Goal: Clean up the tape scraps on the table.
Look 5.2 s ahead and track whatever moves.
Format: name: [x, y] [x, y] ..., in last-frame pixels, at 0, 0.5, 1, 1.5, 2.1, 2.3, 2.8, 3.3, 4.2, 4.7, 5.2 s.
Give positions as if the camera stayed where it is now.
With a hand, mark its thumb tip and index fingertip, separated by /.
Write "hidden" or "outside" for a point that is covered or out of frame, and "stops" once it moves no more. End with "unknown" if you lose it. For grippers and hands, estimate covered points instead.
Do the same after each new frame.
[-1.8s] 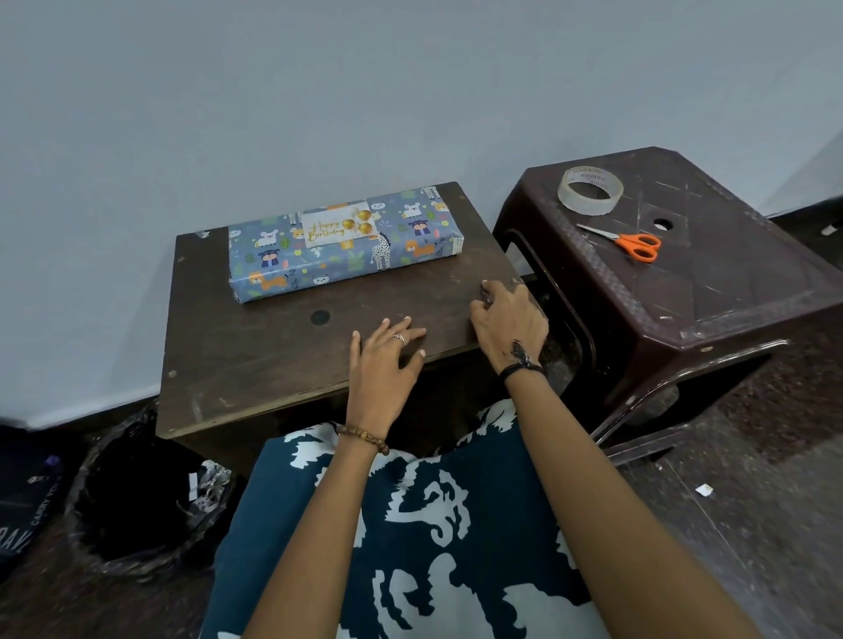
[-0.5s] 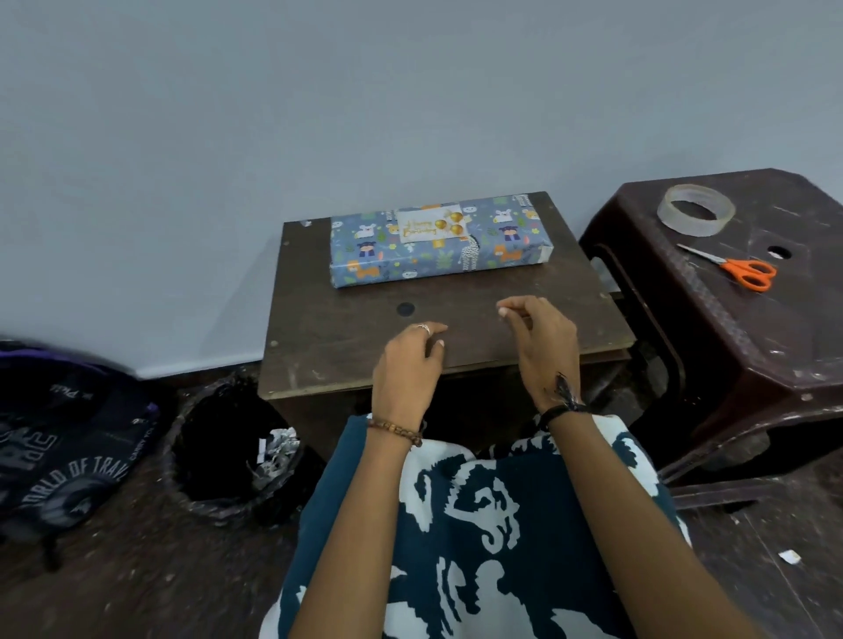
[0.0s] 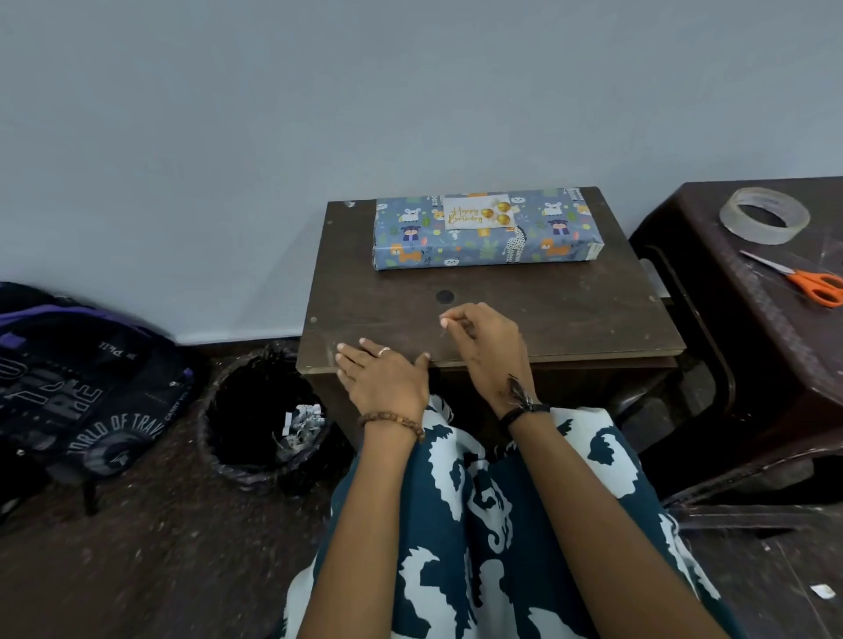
crumpled clear tape scrap wad: [444, 325] [445, 332] [415, 334] [386, 345] [385, 337] [383, 343] [372, 345] [401, 327] [394, 333] stops
left hand: [422, 352]/[354, 337] [374, 354]/[355, 326] [344, 358]/[339, 331] [343, 357]/[350, 349] [341, 343]/[343, 343] [355, 346]/[354, 350] [363, 332]/[369, 331] [328, 341]/[330, 318] [341, 354]/[326, 348] [338, 342]/[316, 347] [309, 357]/[314, 345]
right hand: [446, 317]/[443, 323] [447, 323]/[443, 328] [416, 323]/[409, 328] [387, 334]/[381, 337] [384, 326]/[379, 326] [383, 330]/[377, 330] [373, 334]/[369, 332] [399, 321]/[400, 333] [393, 328]/[394, 341] stops

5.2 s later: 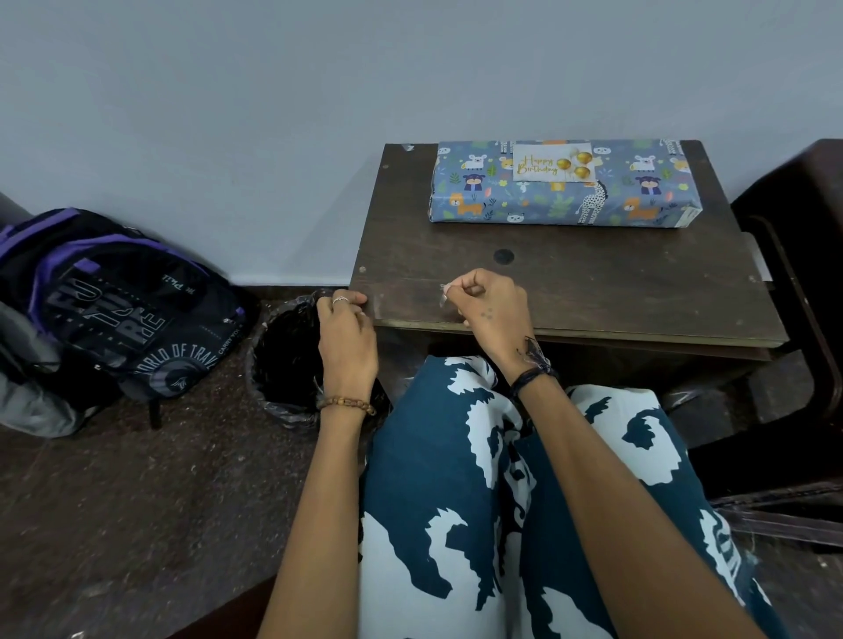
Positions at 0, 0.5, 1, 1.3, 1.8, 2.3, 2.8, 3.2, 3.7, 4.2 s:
crumpled clear tape scrap wad: [445, 292] [446, 293] [445, 293] [448, 294] [447, 293] [446, 291] [442, 290] [433, 283] [434, 269] [426, 289]
small clear tape strip: hidden [378, 302] [378, 302] [378, 302] [378, 302] [380, 302] [382, 302] [393, 272] hidden hidden
left hand: [355, 308]/[360, 297] [375, 318]/[374, 316] [356, 314]/[384, 297] [350, 320]/[379, 312] [380, 300]/[368, 310] [362, 293]/[362, 291] [386, 303]/[372, 303] [382, 277]/[393, 279] [426, 279]/[438, 273] [426, 286]/[428, 285]
right hand: [446, 287]/[443, 300] [446, 289]/[443, 301] [446, 289]/[443, 300] [449, 288]/[446, 300] [449, 289]/[445, 300] [446, 286]/[444, 298] [444, 275]/[442, 289] [438, 272]/[435, 282] [436, 273]/[434, 276] [428, 291]/[432, 288]

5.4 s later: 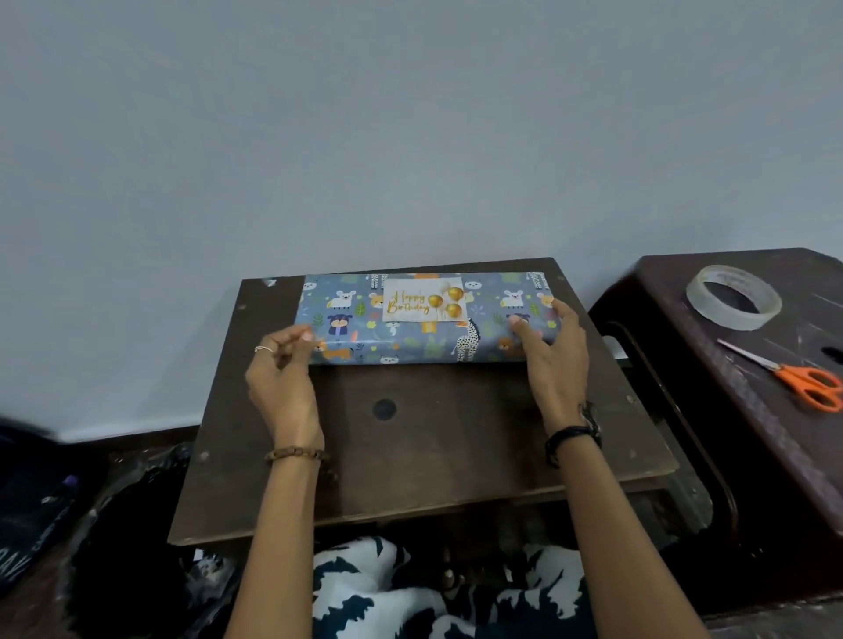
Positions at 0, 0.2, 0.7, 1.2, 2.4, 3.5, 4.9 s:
blue wrapped birthday gift box: [427, 318] [416, 342] [414, 408] stops
crumpled clear tape scrap wad: [317, 341] [320, 356] [323, 402] [384, 306] [422, 299] [386, 291] [341, 287]
left hand: [307, 335]/[306, 326] [309, 357]/[310, 351] [310, 407]/[316, 405] [371, 298]/[385, 303] [413, 288]/[416, 283] [384, 282]/[387, 281] [340, 288]/[340, 276]
right hand: [516, 316]/[551, 296] [508, 339]/[548, 317] [516, 410]/[564, 375] [445, 303]/[431, 289] [550, 285]/[546, 269] [421, 315]/[413, 259] [382, 271]/[392, 280]

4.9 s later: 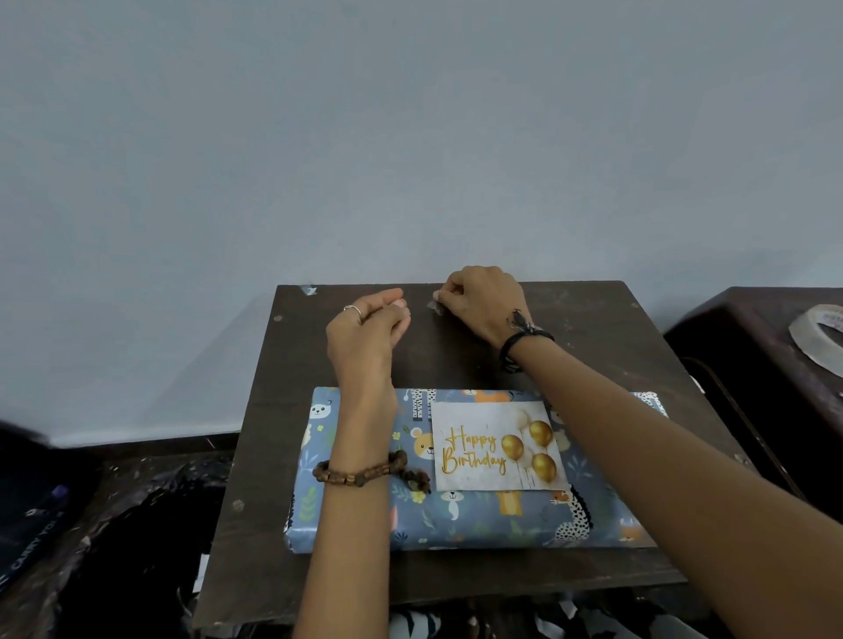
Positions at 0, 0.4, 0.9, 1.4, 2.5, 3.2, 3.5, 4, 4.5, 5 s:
crumpled clear tape scrap wad: [400, 304] [401, 304] [424, 302] [470, 297] [460, 329] [486, 296] [474, 309] [449, 309] [384, 309] [341, 332]
left hand: [400, 306]/[399, 292] [400, 307]/[399, 292] [417, 300]/[413, 295] [462, 305]/[467, 289] [464, 317]/[453, 308] [391, 292]/[395, 281] [473, 323]/[483, 298] [447, 302]/[445, 290] [370, 301]/[377, 299] [327, 333]/[337, 329]
right hand: [438, 286]/[446, 297] [427, 292]/[440, 288] [445, 294]/[438, 287] [469, 291]/[504, 274] [448, 336]/[464, 279] [487, 291]/[496, 299] [471, 314]/[505, 286] [445, 304]/[494, 264] [398, 312]/[422, 257] [303, 297]/[323, 280]

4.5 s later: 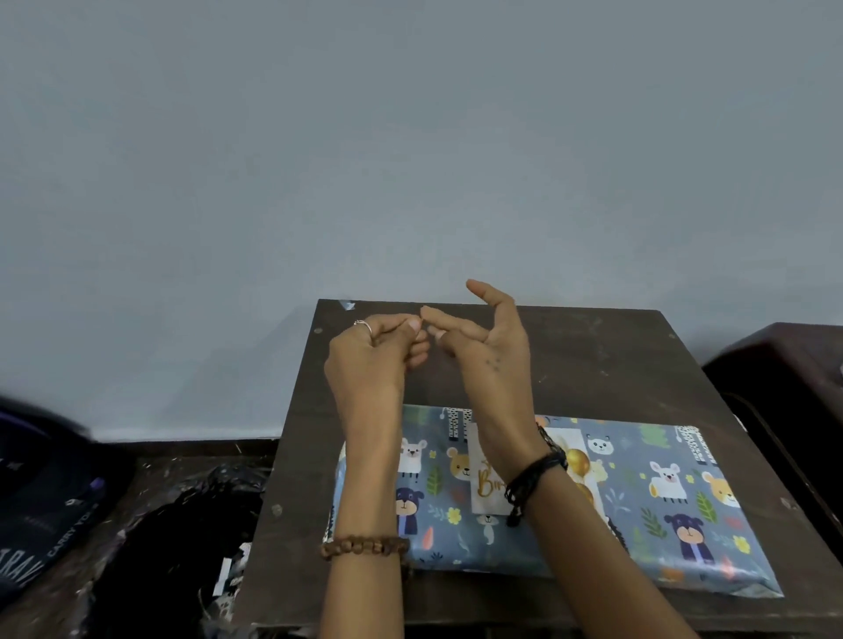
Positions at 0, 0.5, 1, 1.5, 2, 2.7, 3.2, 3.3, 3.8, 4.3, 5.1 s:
crumpled clear tape scrap wad: [424, 327] [380, 347] [368, 341] [393, 324] [482, 351] [500, 354] [503, 352] [510, 354] [553, 344] [367, 366] [125, 574]
bluish-white tape scrap: [346, 304] [346, 304] [344, 282] [383, 305] [496, 339] hidden hidden hidden hidden hidden hidden
left hand: [412, 319]/[419, 317] [366, 348]/[377, 344] [360, 337]/[368, 336] [394, 318]/[398, 310] [478, 348]/[480, 347] [493, 342]/[498, 341] [495, 350]/[463, 317] [478, 344]/[463, 324] [535, 332]/[541, 337] [331, 375]/[351, 364] outside
right hand: [439, 330]/[464, 279] [342, 311]/[360, 296] [350, 274]/[352, 296] [401, 291]/[381, 278] [490, 350]/[485, 322] [540, 352]/[562, 296] [496, 360]/[492, 327] [501, 354]/[497, 330] [565, 338]/[568, 327] [367, 357]/[357, 388] [126, 553]/[139, 573]

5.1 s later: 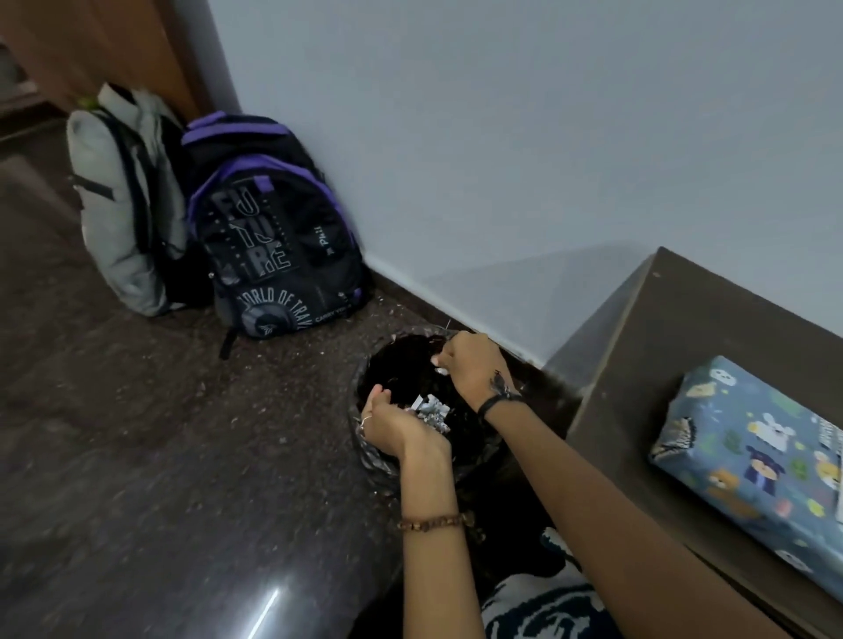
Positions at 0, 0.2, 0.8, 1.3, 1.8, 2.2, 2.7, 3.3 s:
blue wrapped birthday gift box: [777, 468] [777, 468] [777, 468] [777, 468] [777, 468] [777, 468] [747, 302] [680, 381]
crumpled clear tape scrap wad: [440, 368] [446, 375] [455, 393] hidden hidden hidden hidden hidden
left hand: [385, 394]/[386, 383] [396, 401]/[400, 389] [402, 413]/[406, 402] [397, 420]/[402, 407] [699, 362]/[690, 357] outside/[798, 400] outside [809, 414]/[747, 347]
right hand: [441, 355]/[453, 374] [455, 361]/[443, 358] [470, 373]/[453, 370] [463, 369]/[442, 367] [757, 394]/[737, 365] outside outside outside

